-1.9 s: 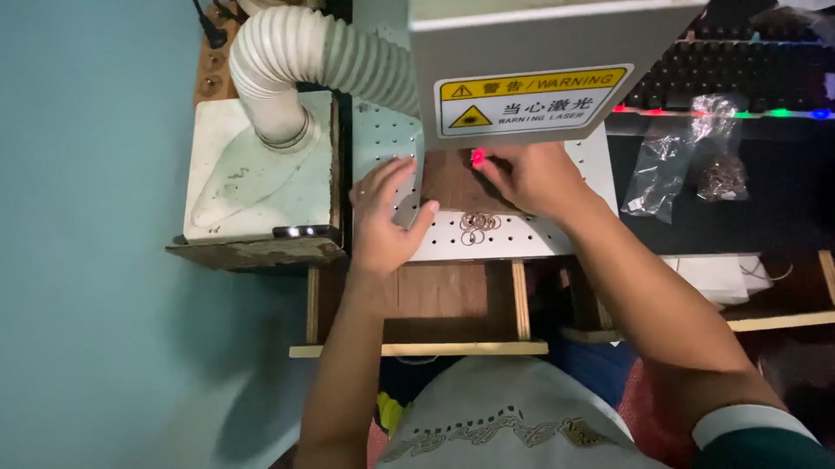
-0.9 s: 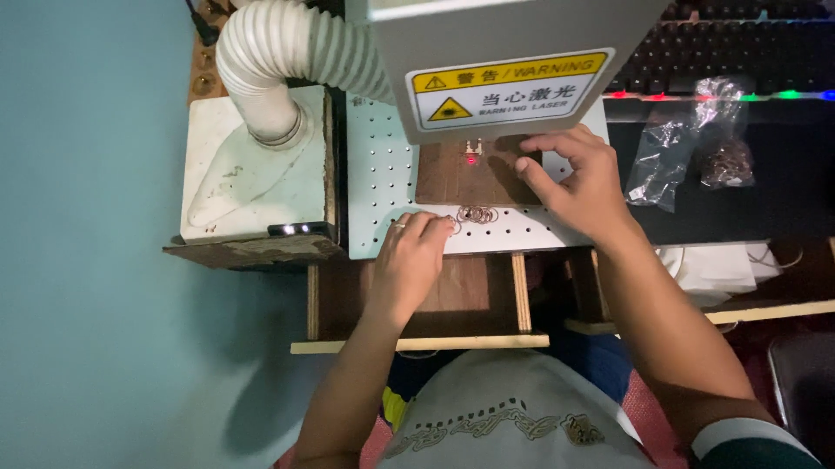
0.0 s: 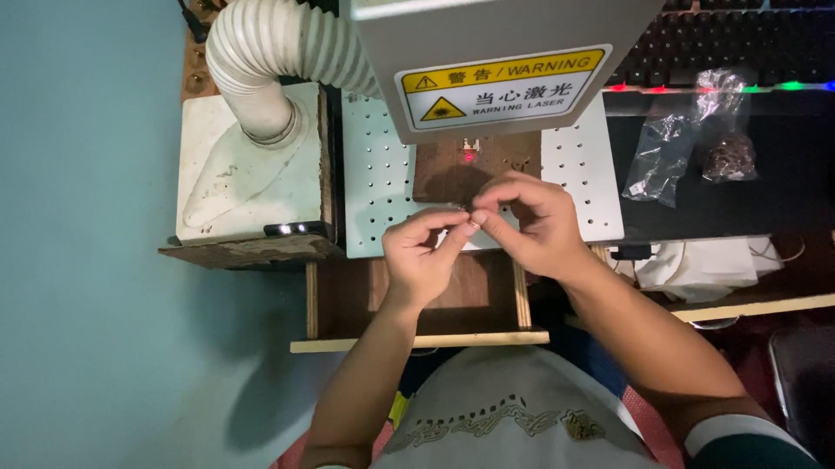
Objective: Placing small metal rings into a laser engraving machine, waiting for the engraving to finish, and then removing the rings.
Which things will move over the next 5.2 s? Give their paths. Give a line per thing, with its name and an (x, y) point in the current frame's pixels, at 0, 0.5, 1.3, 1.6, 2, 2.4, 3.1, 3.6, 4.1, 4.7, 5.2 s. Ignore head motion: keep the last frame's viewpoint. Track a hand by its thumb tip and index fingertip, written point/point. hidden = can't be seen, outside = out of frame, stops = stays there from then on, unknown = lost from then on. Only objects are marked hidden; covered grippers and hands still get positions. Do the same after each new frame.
small metal ring: (470, 214) (478, 166) (472, 151) stops
left hand: (475, 225)/(467, 216) (459, 179)/(448, 159) (461, 158)/(462, 150) (464, 156)/(465, 148) (457, 167)/(447, 150) (438, 213)/(411, 162) (434, 206)/(410, 156) stops
right hand: (474, 212)/(477, 209) (492, 169)/(491, 166) (484, 153)/(488, 146) (479, 152)/(484, 146) (487, 152)/(497, 141) (519, 212)/(529, 158) (511, 213)/(525, 160) (510, 213)/(524, 161) (512, 212)/(527, 161) (513, 216)/(527, 160) (513, 216)/(537, 151)

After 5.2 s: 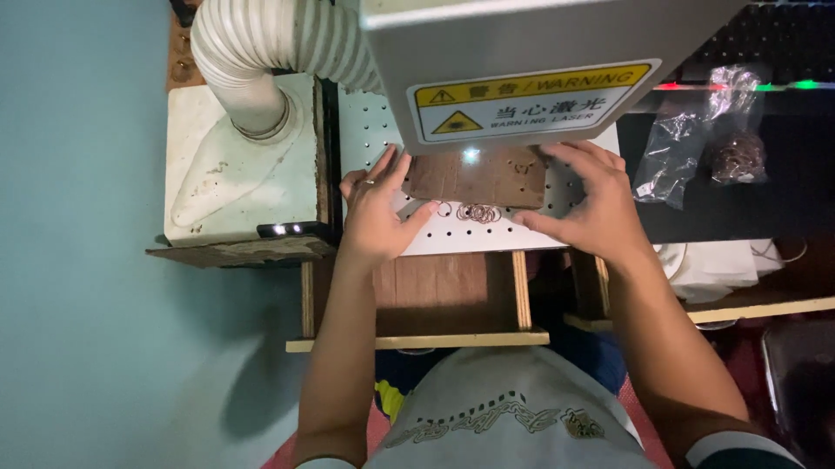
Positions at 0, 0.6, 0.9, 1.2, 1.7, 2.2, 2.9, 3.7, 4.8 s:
small metal ring: (444, 210) (444, 210) (444, 210) (444, 210) (442, 225) (480, 239) (496, 177) (480, 160) (478, 160)
left hand: (435, 208)/(406, 154) (434, 208)/(409, 150) (433, 205)/(426, 165) (430, 205)/(421, 187) (441, 222)/(433, 228) (455, 231)/(467, 231) (476, 191)/(470, 181) (465, 165)/(464, 159) (465, 162)/(463, 158)
right hand: (517, 220)/(543, 152) (483, 162)/(490, 151) (486, 149)/(484, 141) (502, 107)/(509, 102) (517, 163)/(533, 130) (476, 241)/(481, 232) (504, 166)/(503, 164) (490, 157)/(498, 154) (488, 159)/(494, 161)

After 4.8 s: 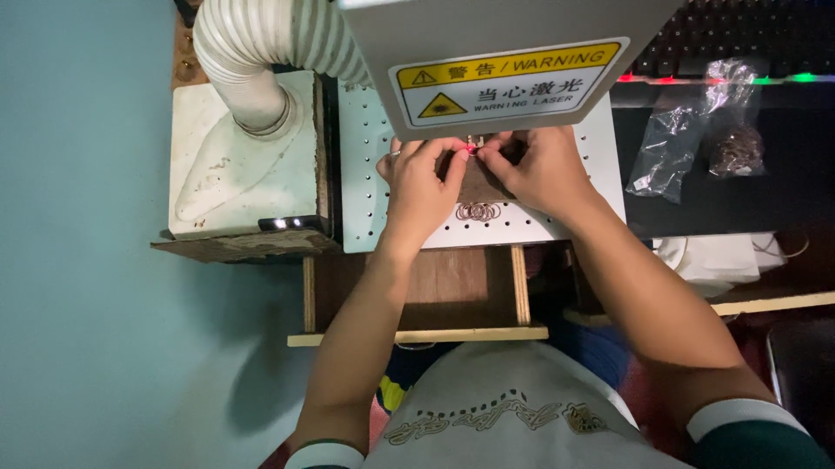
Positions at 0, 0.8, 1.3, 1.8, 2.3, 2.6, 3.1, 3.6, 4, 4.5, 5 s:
small metal ring: (474, 150) (476, 147) (469, 150) (469, 150) (469, 149) (469, 150) (471, 150) (469, 149) (469, 146) (473, 146) (508, 239)
left hand: (464, 155)/(462, 152) (443, 212)/(412, 156) (435, 198)/(410, 157) (433, 198)/(409, 157) (435, 200)/(409, 160) (435, 199)/(410, 161) (435, 199)/(410, 159) (436, 202)/(406, 157) (435, 204)/(403, 157) (431, 199)/(403, 160) (495, 281)/(480, 248)
right hand: (486, 152)/(493, 153) (526, 211)/(539, 151) (514, 203)/(528, 149) (514, 203)/(528, 149) (516, 204)/(527, 149) (516, 203)/(528, 148) (517, 204)/(529, 150) (519, 205)/(534, 147) (525, 200)/(541, 144) (490, 141)/(494, 115) (506, 248)/(515, 238)

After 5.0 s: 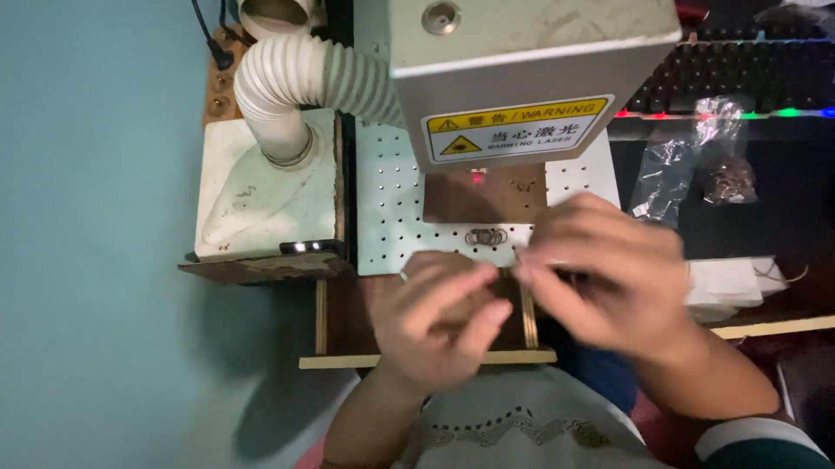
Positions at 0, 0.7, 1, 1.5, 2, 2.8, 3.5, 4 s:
small metal ring: (514, 264) (570, 327) (574, 333) (572, 331) (565, 329) (575, 324) (584, 380) (580, 374)
left hand: (504, 302)/(489, 272) (549, 319)/(554, 309) (560, 324)/(559, 316) (556, 316)/(561, 310) (560, 312)/(565, 307) (573, 327)/(566, 317) (594, 372)/(574, 374) (597, 369)/(578, 376)
right hand: (513, 271)/(521, 262) (584, 327)/(659, 299) (583, 335)/(662, 311) (587, 345)/(678, 325) (582, 347)/(681, 335) (593, 335)/(676, 309) (603, 360)/(631, 321) (596, 356)/(622, 320)

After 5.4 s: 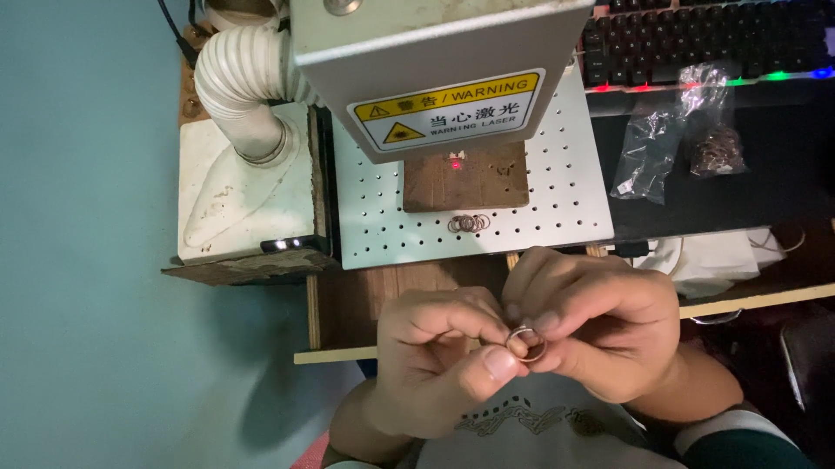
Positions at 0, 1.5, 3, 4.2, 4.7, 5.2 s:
small metal ring: hidden (484, 219) (458, 173) (452, 161) stops
left hand: (512, 350)/(515, 346) (430, 214)/(423, 201) (454, 187)/(446, 172) (440, 166)/(442, 161) (432, 184)/(410, 160) (433, 217)/(400, 166)
right hand: (534, 364)/(543, 330) (495, 223)/(487, 224) (464, 170)/(468, 170) (457, 156)/(464, 151) (482, 160)/(489, 129) (502, 208)/(508, 156)

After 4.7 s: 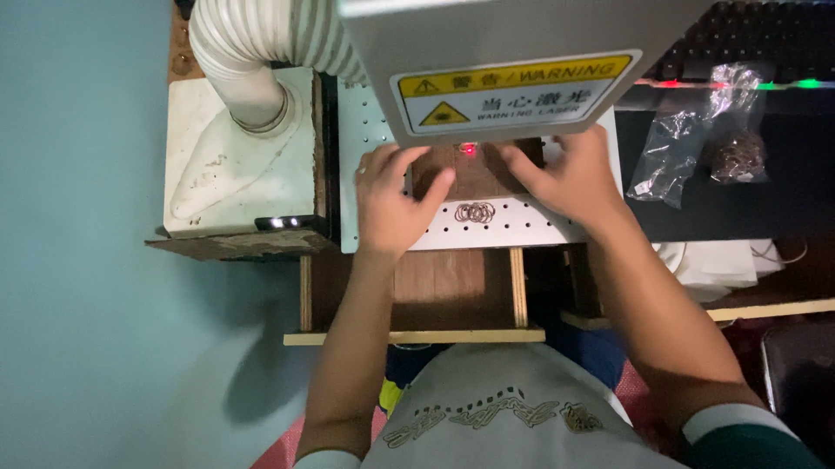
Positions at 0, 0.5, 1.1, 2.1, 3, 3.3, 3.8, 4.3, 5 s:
small metal ring: (468, 149) (470, 150) (469, 151) (469, 151) (469, 149) (470, 150) (469, 148) (469, 148) (496, 257)
left hand: (447, 171)/(425, 143) (441, 204)/(410, 148) (442, 207)/(410, 154) (442, 206)/(410, 156) (442, 206)/(407, 148) (442, 207)/(407, 150) (443, 208)/(406, 151) (448, 213)/(403, 146) (505, 276)/(495, 260)
right hand: (501, 150)/(512, 116) (516, 201)/(527, 147) (518, 204)/(530, 151) (520, 207)/(532, 155) (513, 208)/(532, 149) (513, 208)/(534, 149) (515, 205)/(536, 144) (488, 147)/(501, 155) (496, 261)/(494, 260)

